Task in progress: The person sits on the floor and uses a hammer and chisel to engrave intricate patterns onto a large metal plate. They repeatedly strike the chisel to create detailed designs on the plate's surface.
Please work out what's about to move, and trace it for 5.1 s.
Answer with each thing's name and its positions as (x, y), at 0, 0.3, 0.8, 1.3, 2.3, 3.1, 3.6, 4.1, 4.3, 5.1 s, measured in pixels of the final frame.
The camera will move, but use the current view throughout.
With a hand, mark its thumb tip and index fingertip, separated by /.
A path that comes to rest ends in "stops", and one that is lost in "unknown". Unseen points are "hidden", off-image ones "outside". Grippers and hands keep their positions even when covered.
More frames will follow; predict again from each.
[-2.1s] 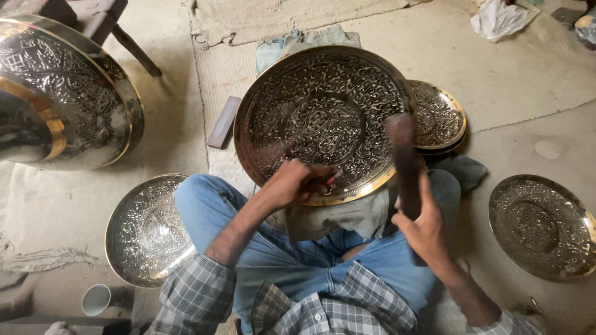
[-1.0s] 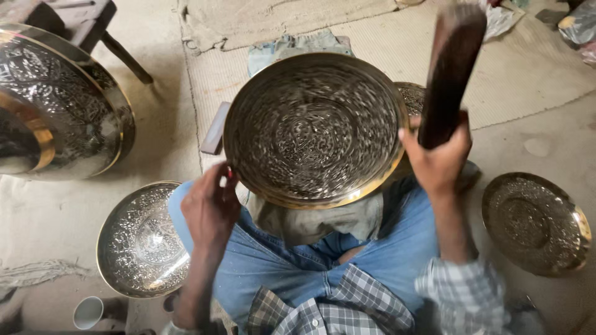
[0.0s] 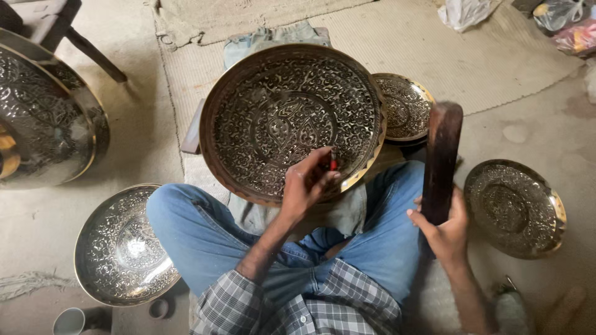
dark wooden mallet stick: (440, 172) (445, 158) (385, 149) (393, 135) (374, 151) (372, 146) (368, 159) (369, 154) (366, 157) (378, 144)
small chisel with red band: (333, 163) (333, 164) (334, 165) (332, 164) (330, 165) (327, 167) (326, 169) stops
left hand: (335, 175)/(331, 147) (336, 175)/(331, 149) (336, 177)/(332, 151) (332, 175)/(329, 146) (328, 176)/(326, 149) (325, 181)/(322, 154) (325, 178)/(324, 152) (322, 179)/(322, 153) (321, 180)/(321, 154) (317, 182)/(320, 156)
right hand: (411, 210)/(432, 187) (420, 190)/(455, 142) (414, 174)/(399, 125) (415, 175)/(400, 121) (413, 177)/(384, 130) (406, 177)/(392, 124) (405, 182)/(380, 136) (403, 184)/(383, 136) (401, 180)/(378, 139) (394, 184)/(384, 136)

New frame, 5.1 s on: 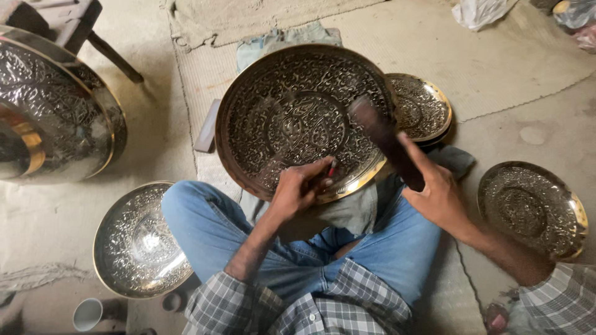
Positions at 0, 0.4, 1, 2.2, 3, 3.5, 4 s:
dark wooden mallet stick: (389, 144) (385, 147) (371, 165) (386, 169) hidden hidden hidden
small chisel with red band: (332, 170) (329, 170) (328, 173) (308, 174) hidden hidden hidden
left hand: (326, 181)/(330, 156) (325, 182)/(330, 157) (315, 187)/(327, 159) (307, 183)/(309, 158) (256, 322)/(248, 303) (247, 331)/(238, 312) (241, 327)/(231, 308)
right hand: (404, 185)/(396, 136) (406, 188)/(396, 136) (403, 187)/(381, 145) (415, 194)/(405, 150) (438, 166)/(449, 148) (397, 103)/(388, 116) (396, 126)/(377, 101)

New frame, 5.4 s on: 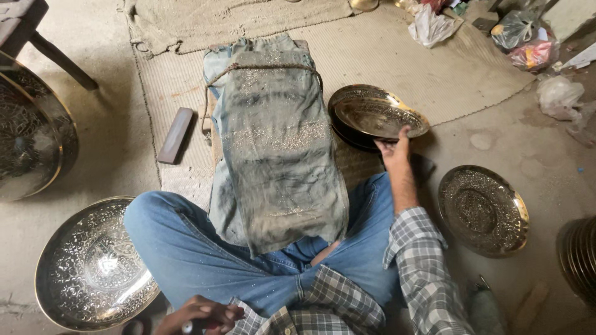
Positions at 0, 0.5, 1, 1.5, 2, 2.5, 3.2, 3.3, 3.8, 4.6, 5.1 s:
dark wooden mallet stick: hidden (410, 276) (410, 276) (410, 276) (410, 276) (410, 276) (410, 276) (410, 276) (407, 275) (423, 228) (363, 231)
small chisel with red band: (188, 327) (191, 323) (193, 321) (199, 316) (204, 309) (212, 298) (229, 276) (233, 268) (284, 192) (305, 210) (303, 214)
engraved brass plate with floral pattern: (482, 210) (482, 210) (489, 204) (488, 170) (300, 137) (269, 133) stops
left hand: (225, 312)/(242, 293) (220, 322)/(212, 303) (221, 321)/(209, 301) (230, 317)/(215, 298) (230, 311)/(219, 295) (235, 304)/(224, 288) (243, 284)/(236, 268) (244, 279)/(238, 263) (283, 202)/(288, 177) (297, 214)/(322, 204) (291, 215)/(315, 209)
right hand: (418, 90)/(395, 101) (464, 232)/(451, 228) (533, 209)/(515, 198) (575, 192)/(575, 178) (369, 92)/(372, 80) (305, 72)/(299, 58) (315, 71)/(310, 56) (314, 70)/(307, 52) (402, 256)/(407, 219) (384, 248)/(409, 228) (370, 255)/(386, 236)

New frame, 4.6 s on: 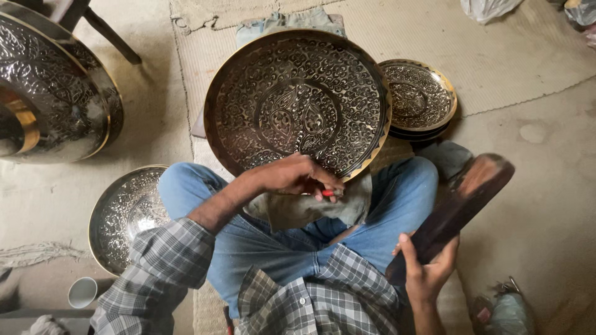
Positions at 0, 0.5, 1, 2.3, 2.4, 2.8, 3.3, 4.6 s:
dark wooden mallet stick: (449, 221) (385, 219) (358, 218) (411, 211) (422, 223) (367, 210) (383, 201) (472, 245)
small chisel with red band: (328, 193) (326, 196) (324, 197) (322, 187) (322, 187) (319, 186) (319, 184) (333, 189)
left hand: (319, 196)/(345, 188) (314, 196)/(338, 192) (302, 193)/(333, 194) (313, 187)/(334, 179) (312, 185)/(337, 177) (308, 188)/(332, 179) (312, 187)/(329, 173) (323, 193)/(346, 181)
right hand: (405, 238)/(434, 220) (390, 243)/(409, 226) (372, 247)/(382, 220) (383, 244)/(424, 212) (382, 240)/(422, 214) (369, 245)/(382, 204) (368, 240)/(384, 196) (413, 244)/(461, 242)

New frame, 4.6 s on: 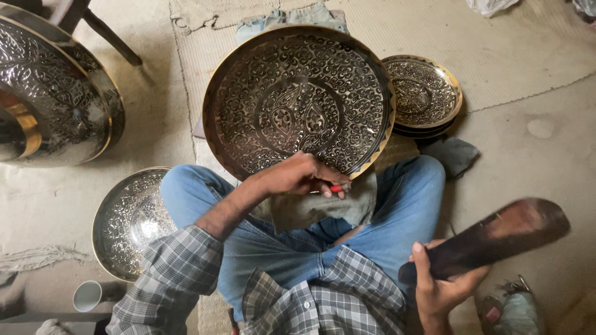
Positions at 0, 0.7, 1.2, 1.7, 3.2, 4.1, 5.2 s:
dark wooden mallet stick: (480, 244) (452, 237) (437, 241) (373, 218) (402, 198) (395, 193) (456, 235)
small chisel with red band: (336, 188) (335, 190) (335, 194) (333, 195) (328, 181) (324, 180) (340, 190)
left hand: (327, 193)/(350, 180) (324, 192)/(348, 183) (320, 195)/(347, 187) (316, 196)/(346, 189) (314, 186)/(336, 170) (310, 186)/(328, 169) (321, 191)/(352, 182)
right hand: (419, 243)/(468, 241) (404, 250)/(446, 234) (401, 246)/(425, 234) (387, 247)/(398, 216) (383, 231)/(403, 186) (382, 225)/(397, 178) (415, 238)/(446, 234)

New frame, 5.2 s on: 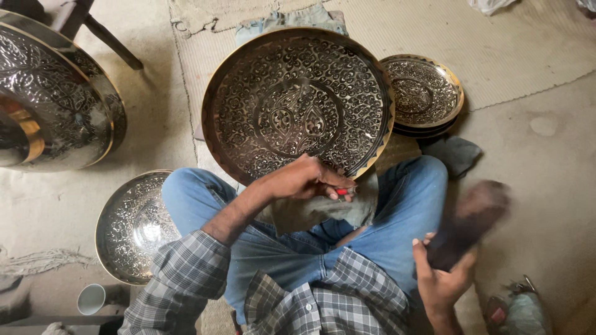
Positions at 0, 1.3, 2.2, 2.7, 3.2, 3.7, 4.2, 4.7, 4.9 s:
dark wooden mallet stick: (459, 234) (409, 210) (386, 187) (428, 191) (451, 216) (420, 216) (397, 211) (405, 200) (401, 200)
small chisel with red band: (342, 191) (337, 188) (334, 176) (340, 174) (353, 184) (350, 192) (350, 192) (348, 186) (347, 185)
left hand: (323, 192)/(354, 182) (320, 195)/(350, 181) (316, 187)/(336, 165) (336, 181)/(345, 162) (340, 186)/(364, 172) (330, 191)/(362, 184) (331, 189)/(363, 185) (334, 190)/(360, 175) (333, 190)/(357, 173)
right hand: (418, 239)/(449, 233) (402, 243)/(418, 204) (400, 217)/(411, 172) (401, 221)/(432, 190) (425, 234)/(469, 210) (415, 237)/(426, 214) (416, 237)/(433, 207) (411, 229)/(423, 193) (411, 227)/(421, 187)

